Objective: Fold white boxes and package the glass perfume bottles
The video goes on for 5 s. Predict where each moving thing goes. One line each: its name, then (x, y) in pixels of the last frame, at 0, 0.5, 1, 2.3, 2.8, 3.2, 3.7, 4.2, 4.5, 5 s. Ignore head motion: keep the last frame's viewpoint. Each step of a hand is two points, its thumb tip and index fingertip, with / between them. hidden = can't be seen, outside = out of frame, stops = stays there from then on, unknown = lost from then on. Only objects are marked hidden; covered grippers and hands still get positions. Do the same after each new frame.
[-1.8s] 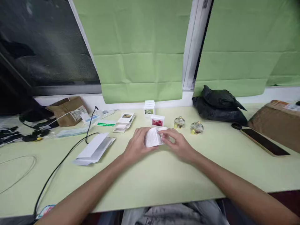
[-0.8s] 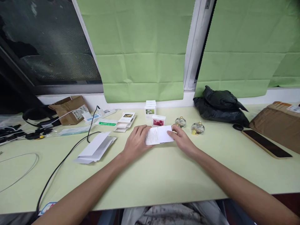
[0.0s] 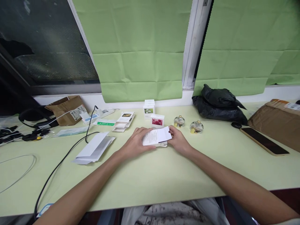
white perfume carton with red flower picture: (149, 137) (150, 139) (146, 138) (127, 135) stops
white cardboard box insert: (164, 134) (164, 137) (164, 135) (158, 133) (162, 132) (164, 136) (162, 143) (153, 145) stops
round pink glass perfume bottle with gold cap: hidden hidden hidden (161, 145) (161, 145) (159, 144) (172, 130) (174, 132) stops
left hand: (155, 147)/(155, 129) (156, 149)/(157, 131) (151, 148)/(151, 130) (149, 134)/(148, 126) (161, 150)/(162, 139) (162, 153)/(158, 138) (157, 139)/(153, 124) (143, 146)/(148, 144) (155, 150)/(158, 142) (154, 141)/(155, 133)
right hand: (163, 141)/(164, 133) (164, 144)/(164, 129) (167, 140)/(167, 129) (170, 144)/(171, 137) (167, 150)/(166, 145) (166, 143)/(166, 141) (174, 127)/(176, 120) (174, 130)/(175, 126) (174, 129)/(176, 124) (173, 127)/(177, 121)

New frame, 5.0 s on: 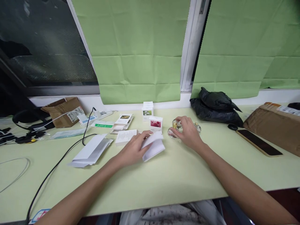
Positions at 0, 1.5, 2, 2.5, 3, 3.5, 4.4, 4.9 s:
white cardboard box insert: (153, 146) (156, 133) (159, 134) (156, 140) (154, 142) (152, 139) (157, 152) (154, 142)
left hand: (152, 143)/(153, 135) (156, 145)/(154, 137) (154, 139)/(149, 136) (153, 138)/(146, 139) (153, 139)/(152, 134) (153, 139)/(151, 131) (148, 135)/(162, 137) (156, 143)/(160, 142)
right hand: (172, 129)/(175, 123) (165, 133)/(163, 130) (164, 133)/(163, 128) (161, 138)/(160, 131) (161, 138)/(158, 135) (159, 140)/(158, 134) (160, 139)/(159, 134) (160, 138)/(159, 131)

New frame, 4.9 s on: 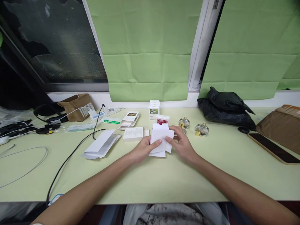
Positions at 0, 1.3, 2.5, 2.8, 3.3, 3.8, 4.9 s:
white cardboard box insert: (161, 140) (161, 140) (111, 145) (104, 145) (110, 144) (112, 143) (107, 138)
left hand: (162, 141)/(166, 140) (158, 133)/(159, 143) unknown
right hand: (167, 137)/(166, 129) (169, 134)/(170, 131) (166, 139)/(165, 132) (168, 137)/(166, 132) (168, 138)/(164, 134) (166, 142)/(161, 140) (164, 145)/(160, 147)

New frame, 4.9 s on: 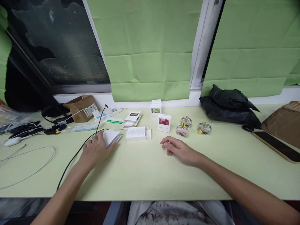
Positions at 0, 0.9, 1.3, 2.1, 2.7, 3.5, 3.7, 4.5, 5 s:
white perfume carton with red flower picture: (136, 133) (140, 133) (151, 125) (157, 132) (157, 131) (159, 129) (161, 127) (160, 128) (161, 141)
white cardboard box insert: (110, 137) (102, 140) stops
left hand: (117, 142)/(102, 135) (144, 141)/(143, 128) (145, 119)/(151, 118) (157, 136)/(160, 129) (157, 133)/(160, 126) (162, 136)/(161, 130) (162, 138)/(156, 128) (157, 133)/(160, 129) (157, 134)/(160, 134)
right hand: (165, 144)/(162, 146) (166, 144)/(163, 146) (167, 140)/(167, 135) (171, 136)/(168, 132) (173, 144)/(168, 132) (168, 138)/(169, 134) (170, 136)/(170, 133) (168, 139)/(168, 138) (167, 138)/(164, 139)

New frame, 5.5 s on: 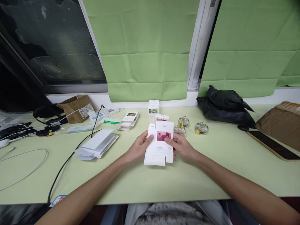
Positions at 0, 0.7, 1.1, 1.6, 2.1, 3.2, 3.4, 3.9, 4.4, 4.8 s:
white perfume carton with red flower picture: (159, 142) (157, 141) hidden (133, 113) (136, 115) (135, 116) (134, 115) stops
left hand: (156, 137)/(160, 133) (152, 134)/(155, 130) (145, 121)/(145, 120) (133, 110)/(130, 107) (136, 113)/(130, 114) (138, 117)/(130, 116) (138, 116)/(129, 114) (140, 116)/(131, 110) (172, 124)/(155, 109) (168, 126)/(158, 118)

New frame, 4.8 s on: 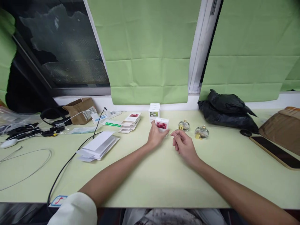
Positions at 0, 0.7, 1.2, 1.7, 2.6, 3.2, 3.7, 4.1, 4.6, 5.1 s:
white perfume carton with red flower picture: (161, 126) (159, 137) (160, 145) (160, 145) (157, 136) (157, 142) (157, 141) (159, 140) (157, 142) (158, 143)
left hand: (168, 130)/(158, 121) (156, 142)/(156, 134) (165, 160)/(164, 139) (166, 159)/(163, 136) (163, 144)/(152, 130) (155, 140)/(155, 130) (158, 142)/(152, 133) (164, 146)/(156, 130) (165, 145)/(153, 135) (157, 142)/(155, 132)
right hand: (174, 133)/(172, 137) (166, 140)/(167, 138) (166, 140)/(166, 140) (165, 145)/(163, 138) (172, 142)/(164, 142) (171, 137)/(169, 140) (168, 138)/(166, 135) (166, 140)/(167, 141) (168, 142)/(163, 133) (164, 143)/(164, 133)

